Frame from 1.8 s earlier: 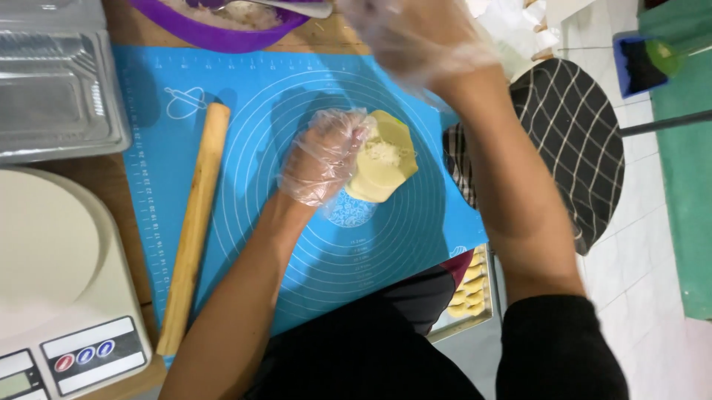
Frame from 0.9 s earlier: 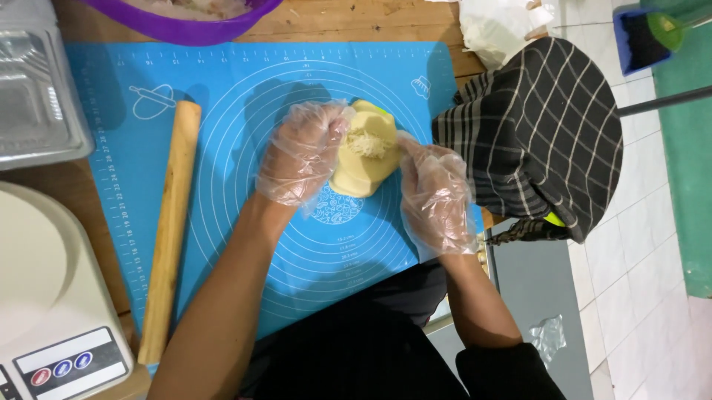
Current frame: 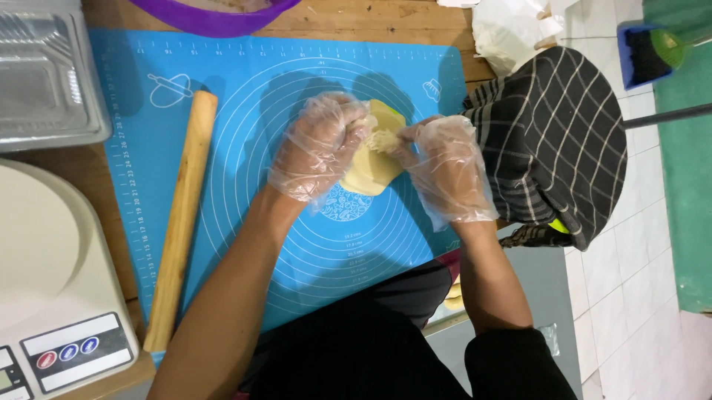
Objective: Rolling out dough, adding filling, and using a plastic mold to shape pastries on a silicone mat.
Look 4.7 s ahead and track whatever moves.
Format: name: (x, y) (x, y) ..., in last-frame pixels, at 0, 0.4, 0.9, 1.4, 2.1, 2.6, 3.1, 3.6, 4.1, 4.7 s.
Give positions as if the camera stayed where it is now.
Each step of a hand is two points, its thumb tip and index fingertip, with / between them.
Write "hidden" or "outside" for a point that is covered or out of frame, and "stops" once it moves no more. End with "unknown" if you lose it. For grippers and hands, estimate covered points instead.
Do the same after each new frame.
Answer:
filled pastry dough wrapper: (375, 150) (383, 141) (387, 140) (388, 139) (377, 141) (377, 140) (377, 140) (377, 140) (377, 140) (388, 141)
pinch of shredded filling: hidden hidden (403, 129) (419, 120) (445, 102) hidden hidden hidden hidden hidden
left hand: (368, 126)/(373, 113) (382, 145)/(387, 127) (382, 133)/(380, 140) (379, 128)/(380, 116) (347, 99)/(354, 96) (336, 98)/(346, 101) (345, 94)/(342, 77) (351, 95)/(357, 100) (336, 93)/(331, 112) (373, 118)/(368, 99)
right hand: (392, 147)/(400, 143) (397, 134)/(400, 139) (405, 127)/(412, 137) (426, 127)/(425, 130) (445, 100)/(459, 100) outside outside outside outside (517, 107)/(444, 111)

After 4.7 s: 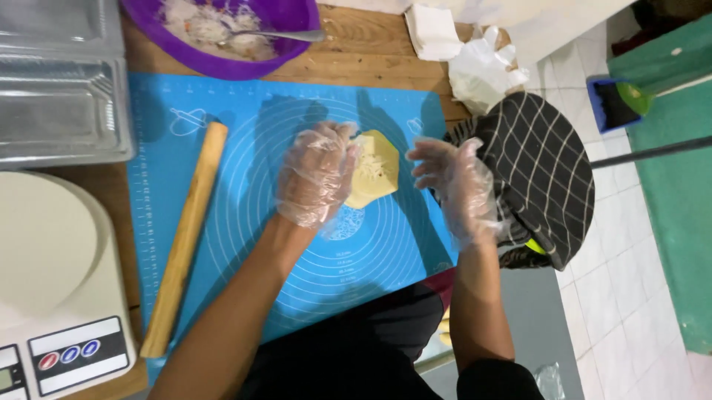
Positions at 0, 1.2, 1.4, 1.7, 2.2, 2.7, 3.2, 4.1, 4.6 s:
lime green plastic pastry mold: hidden hidden hidden hidden hidden (398, 137) (396, 140) (421, 159) (399, 178)
filled pastry dough wrapper: (372, 169) (369, 167) (367, 168) (368, 167) (366, 166) (366, 164) (363, 160) (386, 169) (391, 172)
left hand: (356, 146)/(352, 131) (349, 155)/(342, 142) (348, 154)/(342, 141) (348, 153)/(341, 140) (345, 197)/(337, 155) (336, 185)/(334, 154) (340, 186)/(335, 148) (361, 181)/(361, 141) (377, 174)/(382, 148)
right hand: (477, 137)/(418, 141) (413, 175)/(401, 142) (397, 172)/(388, 144) (412, 167)/(394, 137) (432, 142)/(401, 129) (442, 173)/(402, 147) (437, 123)/(409, 119) (434, 156)/(422, 143) (399, 183)/(399, 158)

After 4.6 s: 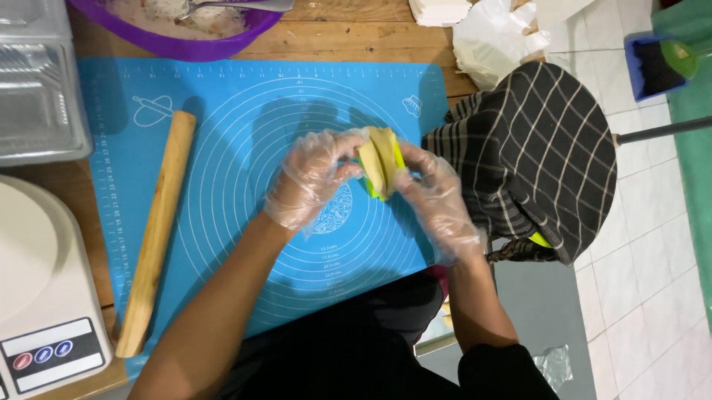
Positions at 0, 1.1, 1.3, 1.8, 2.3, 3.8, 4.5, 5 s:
lime green plastic pastry mold: (384, 169) (382, 201) (378, 195) (337, 146) (347, 150) (353, 153) (352, 154) (366, 152)
filled pastry dough wrapper: (379, 159) (372, 178) (369, 169) (336, 122) (347, 130) (349, 157) (346, 156) (360, 154)
left hand: (361, 164)/(365, 135) (385, 190)/(378, 176) (382, 178)/(375, 144) (354, 153)/(328, 122) (359, 156)/(338, 130) (359, 161)/(350, 140) (358, 165)/(347, 141) (364, 168)/(354, 139)
right hand: (381, 175)/(383, 146) (384, 167)/(373, 159) (386, 146)/(387, 134) (388, 58)/(340, 109) (380, 69)/(348, 113) (378, 90)/(345, 123) (369, 93)/(345, 128) (409, 80)/(365, 120)

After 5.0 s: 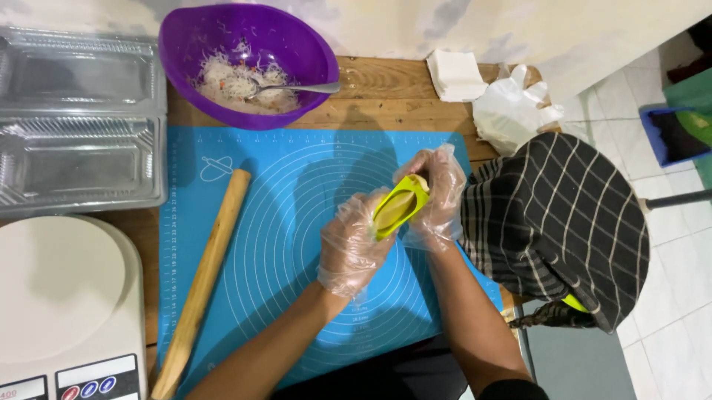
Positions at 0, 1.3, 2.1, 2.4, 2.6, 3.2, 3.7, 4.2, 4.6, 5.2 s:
lime green plastic pastry mold: (399, 207) (371, 178) (365, 177) (363, 175) (361, 174) (349, 158) (329, 149) (327, 149) (321, 149) (315, 146)
filled pastry dough wrapper: (394, 209) (366, 181) (358, 179) (352, 179) (347, 178) hidden hidden hidden hidden hidden
strip of excess dough: hidden hidden (393, 153) (397, 150) (400, 150) (395, 161) (364, 192) (360, 191) (344, 201) (355, 214)
left hand: (396, 222)/(388, 195) (361, 190)/(353, 166) (360, 194)/(350, 158) (361, 193)/(348, 157) (362, 196)/(347, 158) (360, 174)/(343, 148) (333, 155)/(333, 142) (321, 152)/(328, 137) (317, 163)/(326, 147) (321, 162)/(323, 140)
right hand: (439, 146)/(399, 179) (388, 162)/(389, 152) (400, 142)/(401, 151) (412, 140)/(414, 155) (421, 136)/(412, 141) (414, 140)/(401, 143) (352, 182)/(345, 164) (340, 195)/(346, 184) (324, 201)/(329, 191) (346, 191)/(346, 190)

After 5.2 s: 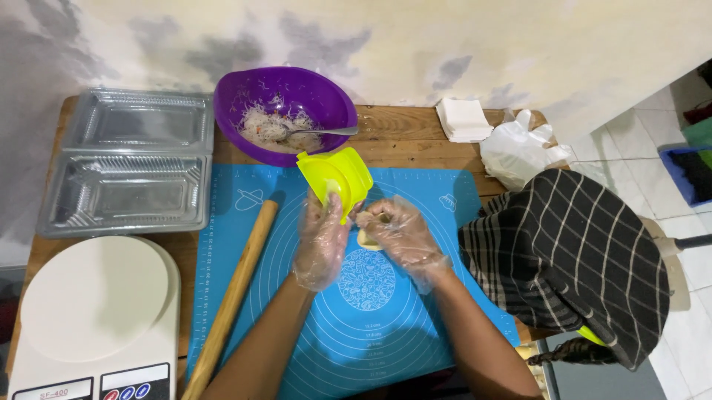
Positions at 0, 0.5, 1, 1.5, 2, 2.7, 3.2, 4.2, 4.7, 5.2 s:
lime green plastic pastry mold: (335, 178) (361, 195) (361, 196) (362, 200) (364, 202) (369, 202) (367, 201) (374, 205) stops
strip of excess dough: (368, 239) (403, 212) (433, 196) (485, 275) (537, 354) hidden hidden hidden hidden hidden
left hand: (339, 191)/(342, 173) (379, 206)/(363, 183) (376, 214)/(356, 188) (373, 217)/(358, 189) (377, 222)/(362, 195) (381, 222)/(367, 194) (379, 218)/(361, 191) (384, 231)/(367, 202) (382, 220)/(360, 191) (386, 225)/(363, 190)
right hand: (361, 218)/(361, 217) (403, 190)/(407, 191) (441, 180)/(440, 177) (583, 392)/(534, 380) (535, 337)/(542, 356) (525, 283)/(521, 296) (440, 207)/(432, 223) (393, 160)/(374, 185) (401, 158)/(375, 177) (408, 165)/(381, 193)

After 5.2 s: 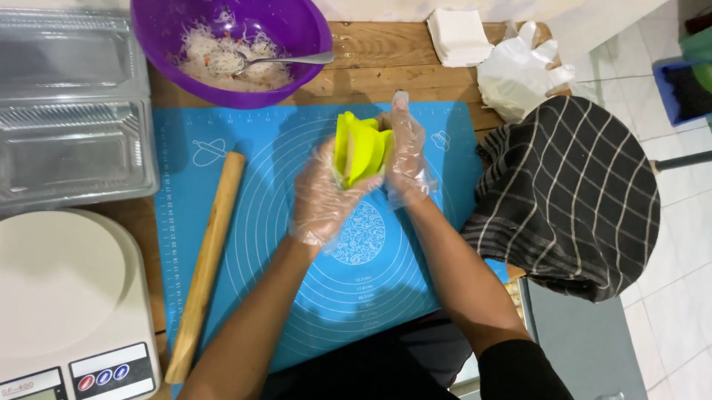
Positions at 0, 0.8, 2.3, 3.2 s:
lime green plastic pastry mold: (362, 149) (336, 128) (320, 136) (316, 133)
filled pastry dough wrapper: (350, 153) hidden (318, 142) (314, 137)
left hand: (376, 173)/(346, 133) (348, 144)/(306, 106) (298, 134)/(315, 123) (288, 134)/(309, 117)
right hand: (398, 99)/(367, 134) (357, 111)/(356, 127) (346, 133)/(350, 119) (371, 119)/(369, 101)

